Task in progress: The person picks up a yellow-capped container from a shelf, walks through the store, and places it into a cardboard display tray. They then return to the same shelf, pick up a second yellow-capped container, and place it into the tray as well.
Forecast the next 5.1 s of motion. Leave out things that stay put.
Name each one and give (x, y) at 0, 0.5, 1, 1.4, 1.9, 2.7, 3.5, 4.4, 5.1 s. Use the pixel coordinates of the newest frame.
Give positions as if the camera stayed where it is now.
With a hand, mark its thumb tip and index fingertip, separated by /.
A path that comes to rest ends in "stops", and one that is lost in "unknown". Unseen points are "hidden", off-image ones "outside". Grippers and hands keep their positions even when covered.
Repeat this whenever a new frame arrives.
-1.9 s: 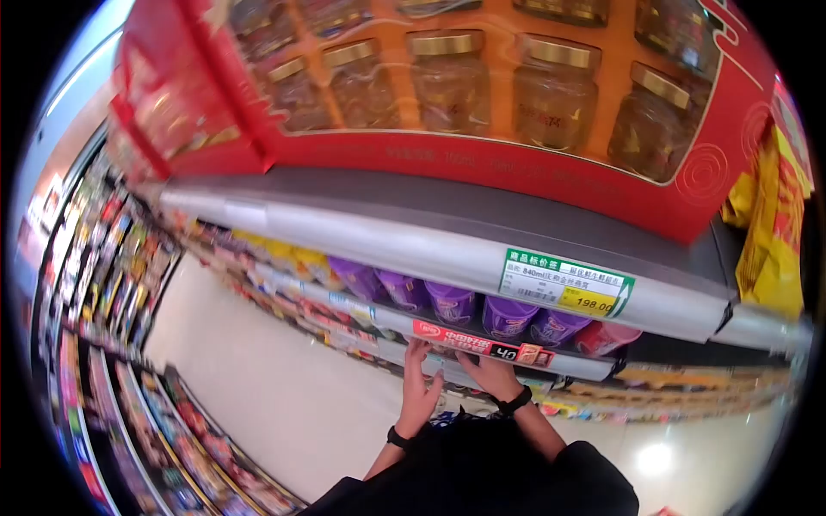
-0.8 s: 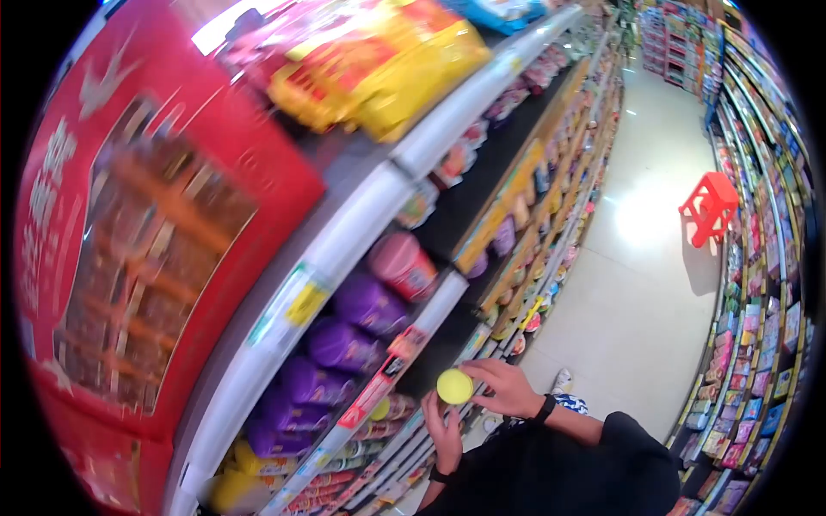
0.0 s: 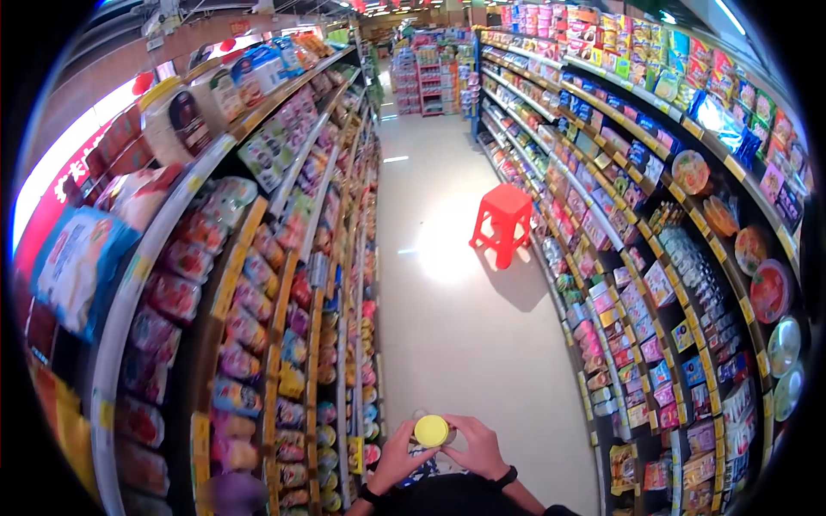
yellow-capped snack canister: (431, 432) (440, 283) (432, 216) (428, 160) (428, 121) (431, 93) (423, 79) (418, 71) (414, 66)
left hand: (438, 448)/(422, 421) (446, 299)/(437, 277) (434, 227)/(428, 220) (430, 168)/(424, 166) (430, 126)/(426, 125) (432, 95)/(429, 94) (424, 81)/(422, 81) (419, 72)/(417, 72) (415, 67)/(414, 67)
right hand: (440, 445)/(446, 418) (447, 295)/(452, 270) (437, 217)/(442, 209) (433, 158)/(434, 155) (432, 120)/(433, 117) (434, 92)/(435, 91) (426, 78)/(426, 77) (420, 70)/(420, 70) (416, 65)/(416, 64)

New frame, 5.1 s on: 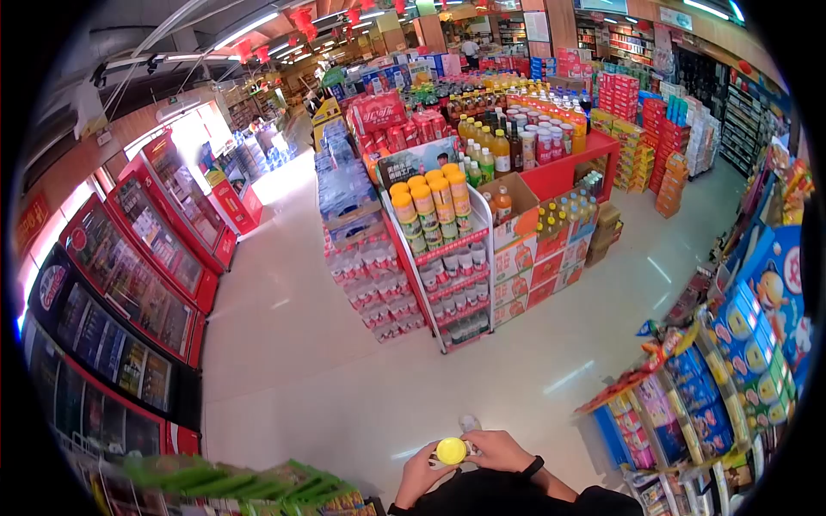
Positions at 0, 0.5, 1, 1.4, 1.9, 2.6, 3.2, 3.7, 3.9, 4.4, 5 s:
yellow-capped snack canister: (450, 451) (396, 304) (379, 203) (391, 176) (395, 177) (394, 178) (394, 178) hidden hidden hidden hidden
left hand: (458, 463)/(442, 439) (405, 318)/(392, 303) (381, 217)/(372, 208) (392, 187)/(383, 180) (396, 191)/(384, 183) (399, 205)/(385, 203) (413, 365)/(398, 367) (480, 513)/outside outside outside unknown
right hand: (464, 456)/(460, 438) (410, 308)/(407, 291) (393, 207)/(386, 193) (402, 185)/(400, 172) (411, 180)/(406, 175) (429, 201)/(422, 195) (432, 323)/(423, 327) (479, 485)/(476, 493) outside outside unknown

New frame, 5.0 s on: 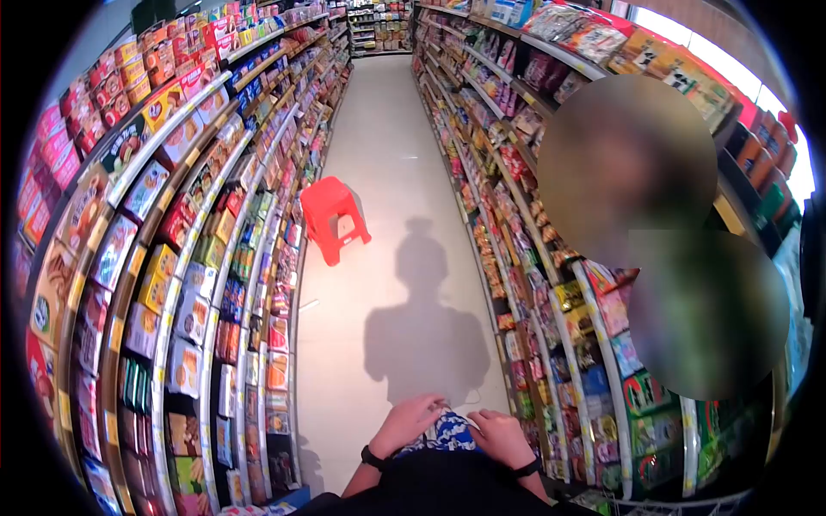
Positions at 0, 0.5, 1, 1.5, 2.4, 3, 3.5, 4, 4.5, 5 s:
left hand: (440, 413)/(441, 400) (404, 255)/(407, 251) (384, 179)/(387, 179) (390, 131)/(391, 134) (418, 84)/(420, 86) (417, 72)/(418, 74) (418, 60)/(416, 61) (417, 44)/(417, 46) (428, 37)/(429, 36) (434, 37)/(437, 35)
right hand: (469, 429)/(471, 419) (431, 260)/(432, 255) (393, 181)/(396, 185) (397, 146)/(396, 146) (419, 85)/(419, 85) (419, 70)/(417, 70) (419, 59)/(418, 59) (420, 43)/(419, 43) (432, 37)/(433, 35) (436, 38)/(440, 38)

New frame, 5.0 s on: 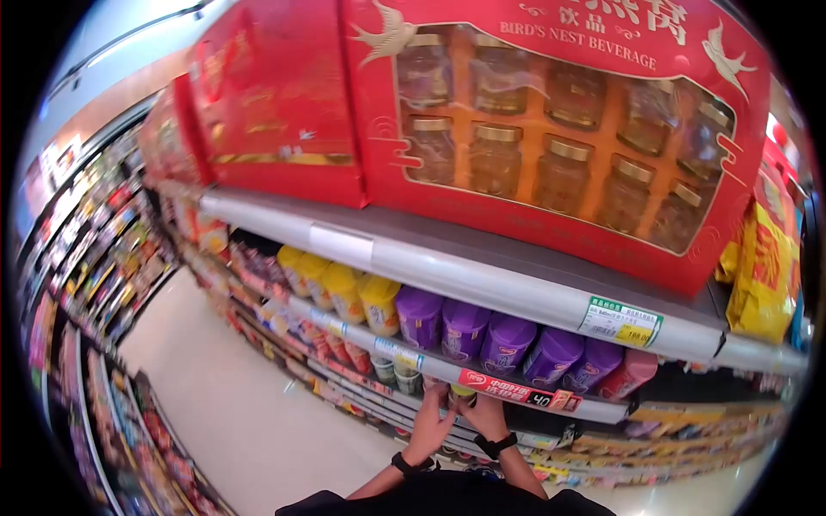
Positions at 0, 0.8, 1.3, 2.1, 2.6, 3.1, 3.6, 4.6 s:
yellow-capped snack canister: (463, 393) (457, 446) outside outside hidden hidden hidden hidden
left hand: (453, 410)/(444, 385) (447, 449)/(467, 431) outside outside unknown
right hand: (456, 402)/(464, 383) (449, 460)/(469, 440) outside unknown

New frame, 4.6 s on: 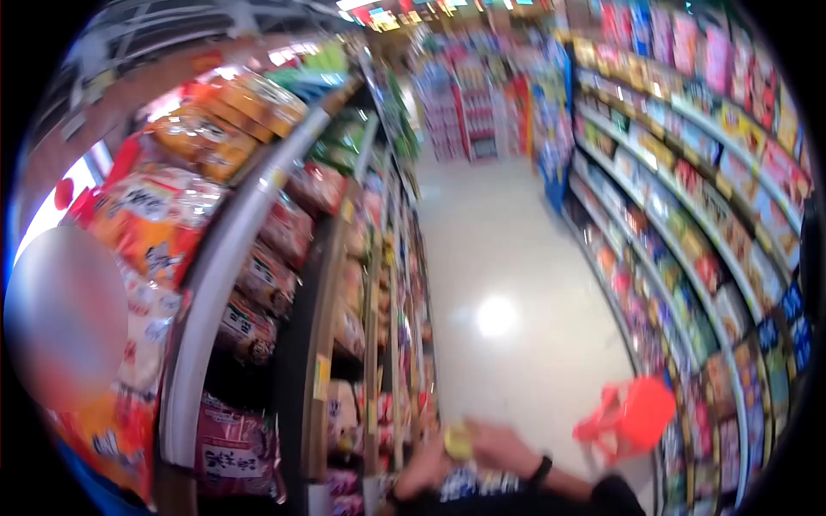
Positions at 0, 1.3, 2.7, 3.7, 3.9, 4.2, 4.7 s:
yellow-capped snack canister: (458, 442) (499, 184) (469, 106) (461, 86) (462, 85) (460, 74) (459, 67)
left hand: (470, 455)/(464, 431) (503, 198)/(497, 189) (471, 112)/(471, 110) (462, 90)/(460, 89) (463, 88)/(462, 88) (459, 77)/(458, 73) (460, 71)/(456, 68)
right hand: (474, 452)/(454, 430) (503, 182)/(496, 167) (470, 103)/(468, 99) (461, 84)/(460, 81) (462, 84)/(462, 81) (460, 75)/(460, 71) (461, 68)/(459, 64)

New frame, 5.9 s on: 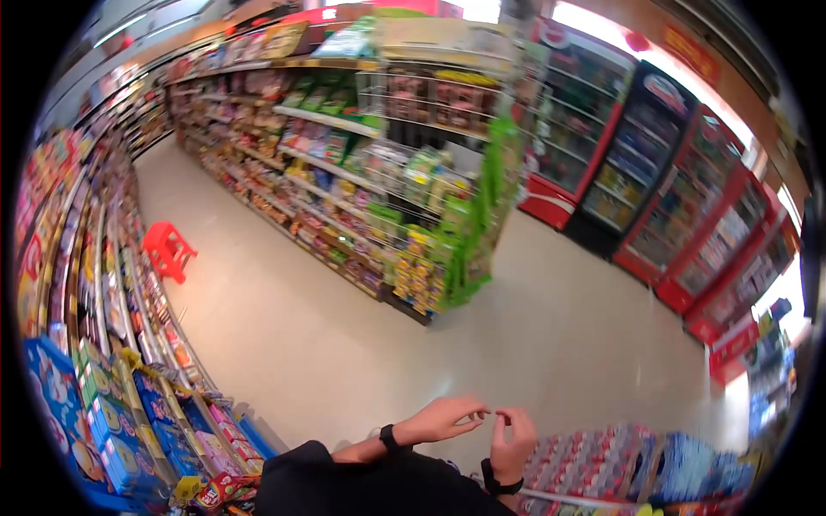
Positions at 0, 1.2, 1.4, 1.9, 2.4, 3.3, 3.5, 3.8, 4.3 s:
left hand: (477, 423)/(487, 411) (226, 240)/(228, 237) (207, 222)/(209, 221) (191, 195)/(194, 195) (196, 159)/(198, 160) (200, 135)/(201, 136) (199, 126)/(201, 127) (197, 125)/(197, 127) (186, 122)/(187, 123)
right hand: (500, 417)/(500, 412) (232, 233)/(229, 231) (206, 218)/(204, 216) (195, 192)/(195, 191) (203, 155)/(203, 154) (201, 136)/(201, 136) (201, 127)/(200, 128) (197, 124)/(196, 125) (187, 121)/(186, 121)

